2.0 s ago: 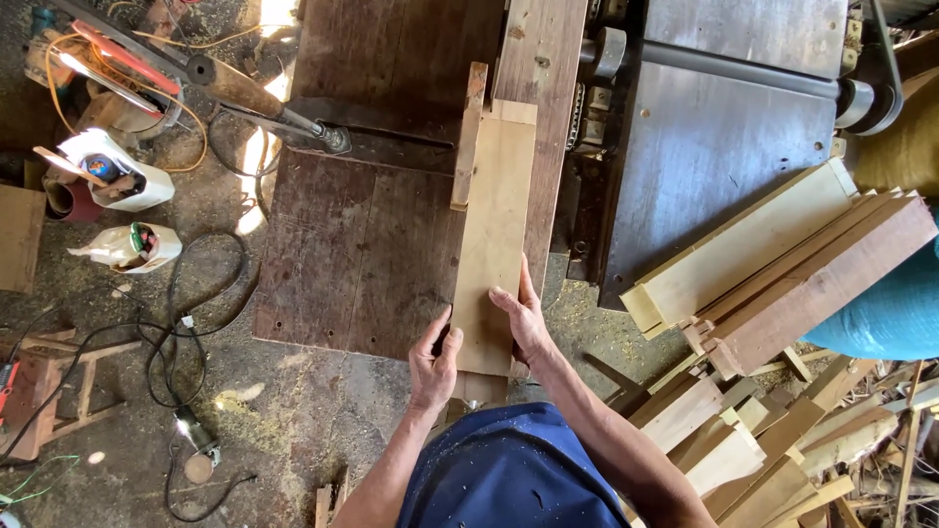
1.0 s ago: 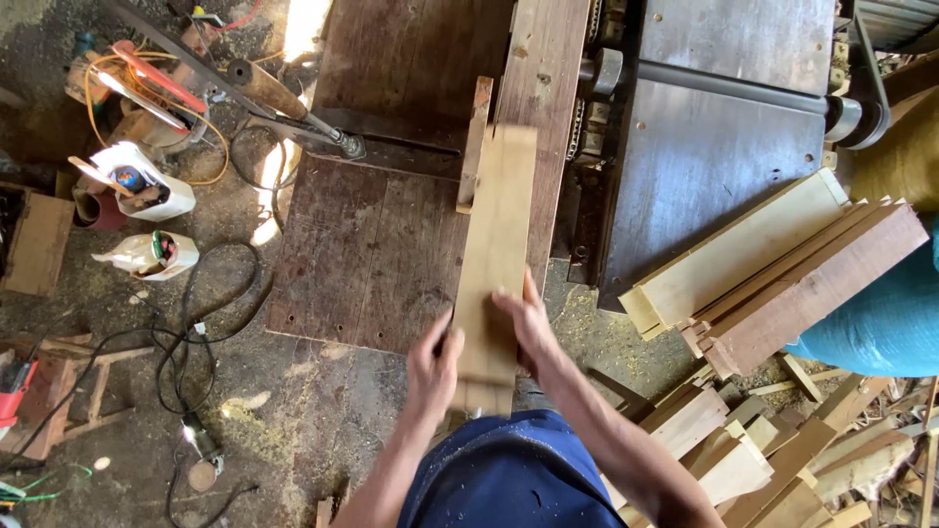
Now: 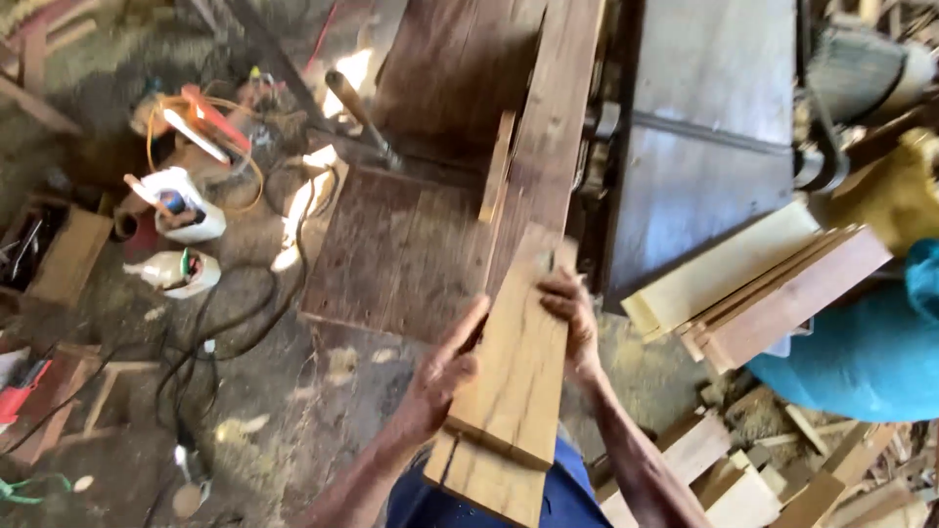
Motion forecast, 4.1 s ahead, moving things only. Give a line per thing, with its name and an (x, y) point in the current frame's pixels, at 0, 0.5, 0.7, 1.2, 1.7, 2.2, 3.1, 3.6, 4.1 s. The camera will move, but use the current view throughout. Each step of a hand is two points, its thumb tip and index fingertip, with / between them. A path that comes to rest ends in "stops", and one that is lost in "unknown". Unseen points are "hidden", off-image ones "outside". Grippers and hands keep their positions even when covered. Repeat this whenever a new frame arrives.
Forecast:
pale tenoned board with dark knot: (514, 367) (504, 303) (505, 290) (507, 266) (510, 258) (514, 250) (513, 293) (552, 332) (629, 299)
left hand: (468, 364)/(492, 305) (493, 354)/(477, 309) (488, 335)/(477, 297) (488, 309)/(478, 275) (492, 294)/(482, 261) (490, 289)/(481, 258) (471, 363)/(464, 325) (454, 416)/(481, 345) (616, 340)/(603, 308)
right hand: (547, 310)/(541, 296) (561, 302)/(559, 288) (518, 296)/(539, 271) (521, 276)/(541, 253) (524, 265)/(545, 243) (526, 255)/(547, 234) (520, 281)/(510, 283) (562, 335)/(560, 333) (665, 319)/(684, 272)

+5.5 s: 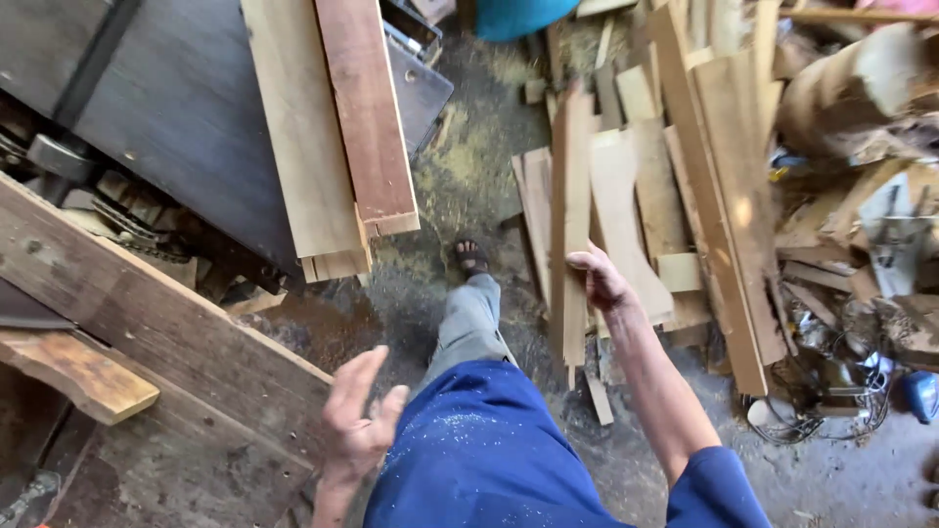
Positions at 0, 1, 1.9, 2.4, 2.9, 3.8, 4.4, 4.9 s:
light tan tenoned board: (569, 227) (324, 295) outside outside outside (210, 449) (164, 438) (161, 427)
left hand: (396, 387)/(375, 350) (372, 478)/(288, 488) outside outside outside (227, 506)/(201, 489) (200, 486)/(189, 463) (197, 473)/(186, 451)
right hand: (567, 262)/(581, 238) (346, 292)/(285, 310) outside (207, 500)/(220, 475) (175, 522)/(172, 475) (253, 410)/(247, 363) (196, 419)/(202, 359) (192, 406)/(198, 349)

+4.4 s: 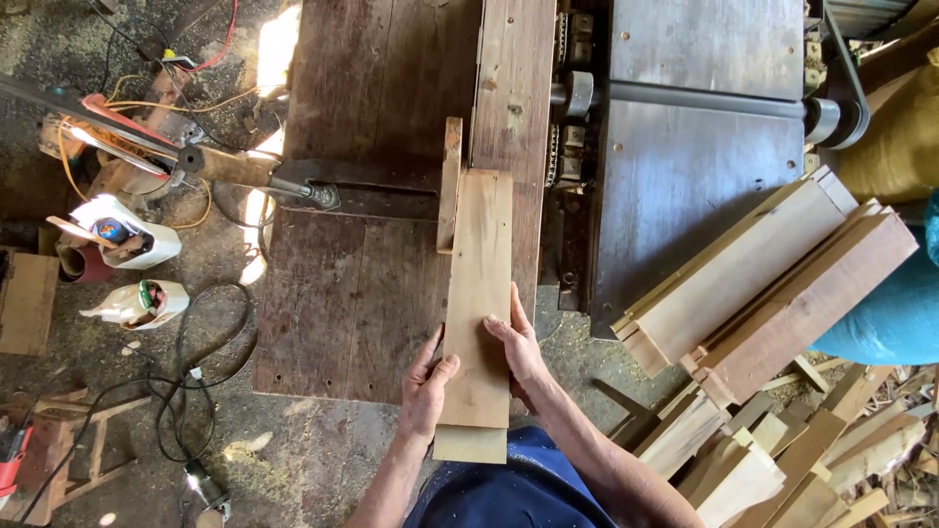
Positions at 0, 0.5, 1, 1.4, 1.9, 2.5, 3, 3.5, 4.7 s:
light tan tenoned board: (478, 311) (479, 300) (479, 291) (480, 336) (479, 380) (476, 324) (480, 307) (481, 292) (656, 420)
left hand: (453, 358)/(444, 327) (453, 346)/(445, 316) (453, 335)/(444, 306) (452, 384)/(444, 350) (441, 375)/(498, 412) (454, 398)/(441, 349) (456, 381)/(443, 337) (457, 363)/(444, 320) (528, 521)/outside
right hand: (490, 318)/(513, 283) (491, 305)/(514, 273) (494, 294)/(517, 260) (494, 316)/(492, 318) (488, 355)/(495, 322) (484, 326)/(512, 285) (488, 308)/(515, 272) (489, 294)/(517, 258) (671, 452)/(621, 392)

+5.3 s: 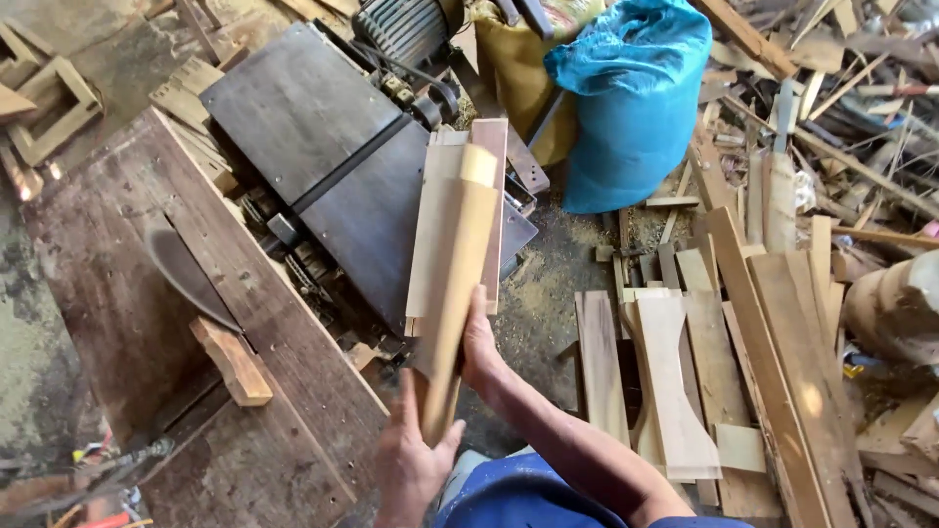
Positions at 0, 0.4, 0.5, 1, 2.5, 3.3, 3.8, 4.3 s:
light tan tenoned board: (456, 290) (417, 265) (418, 238) (438, 199) (443, 218) stops
streaked yellowish tenoned board: (600, 367) (600, 367) (600, 367) (600, 367) (527, 366) (377, 431) (352, 419) (338, 406)
left hand: (464, 427)/(408, 373) (444, 340)/(393, 302) (437, 302)/(397, 267) (453, 265)/(417, 231) (487, 500)/(463, 439) outside/(355, 498) (315, 476)/(318, 459) (293, 463)/(289, 446)
right hand: (488, 288)/(437, 319) (428, 278)/(433, 279) (436, 278)/(451, 259) (621, 400)/(629, 398) (557, 383)/(469, 361) (338, 424)/(342, 430) (327, 419)/(337, 379) (301, 407)/(320, 368)

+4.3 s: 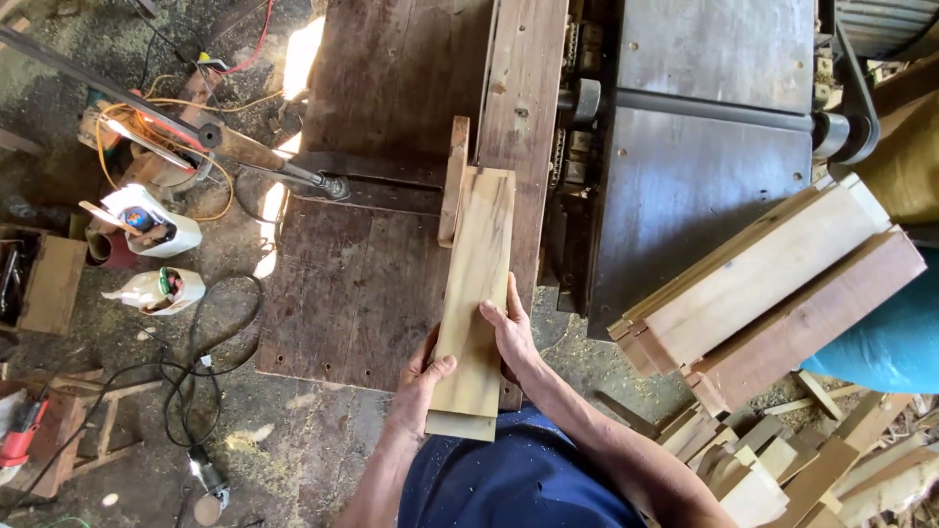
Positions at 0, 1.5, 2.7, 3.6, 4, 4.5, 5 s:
streaked yellowish tenoned board: (474, 299) (477, 311) (476, 307) (479, 298) (479, 289) (482, 281) (482, 276)
left hand: (452, 356)/(447, 323) (451, 364)/(442, 331) (439, 370)/(438, 333) (438, 363)/(438, 331) (441, 357)/(440, 327) (442, 347)/(442, 316) (442, 341)/(441, 312)
right hand: (483, 302)/(510, 273) (483, 297)/(490, 291) (483, 302)/(514, 262) (483, 294)/(515, 257) (482, 288)/(515, 251) (484, 278)/(518, 244) (486, 274)/(519, 240)

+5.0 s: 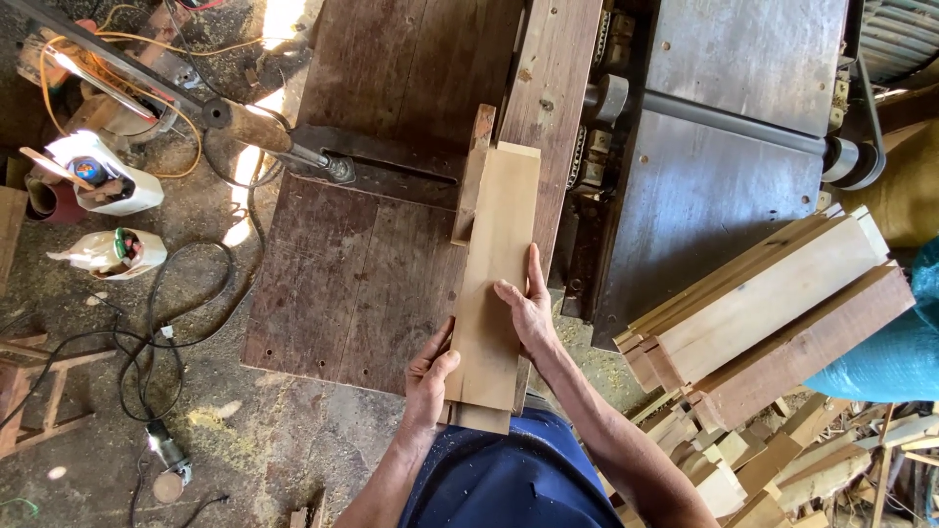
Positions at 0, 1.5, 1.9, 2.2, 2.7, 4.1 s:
streaked yellowish tenoned board: (494, 283) outside outside outside (864, 499) (818, 317)
brown tenoned board: (671, 433) (671, 433) (671, 433) (671, 433) (671, 433) (624, 449)
left hand: (454, 353)/(453, 320) outside outside outside outside/(679, 480) (719, 368)/(750, 318)
right hand: (500, 282)/(534, 246) outside/(530, 502) outside (646, 433)/(623, 438) (770, 417)/(712, 396) (606, 489)/(613, 493)

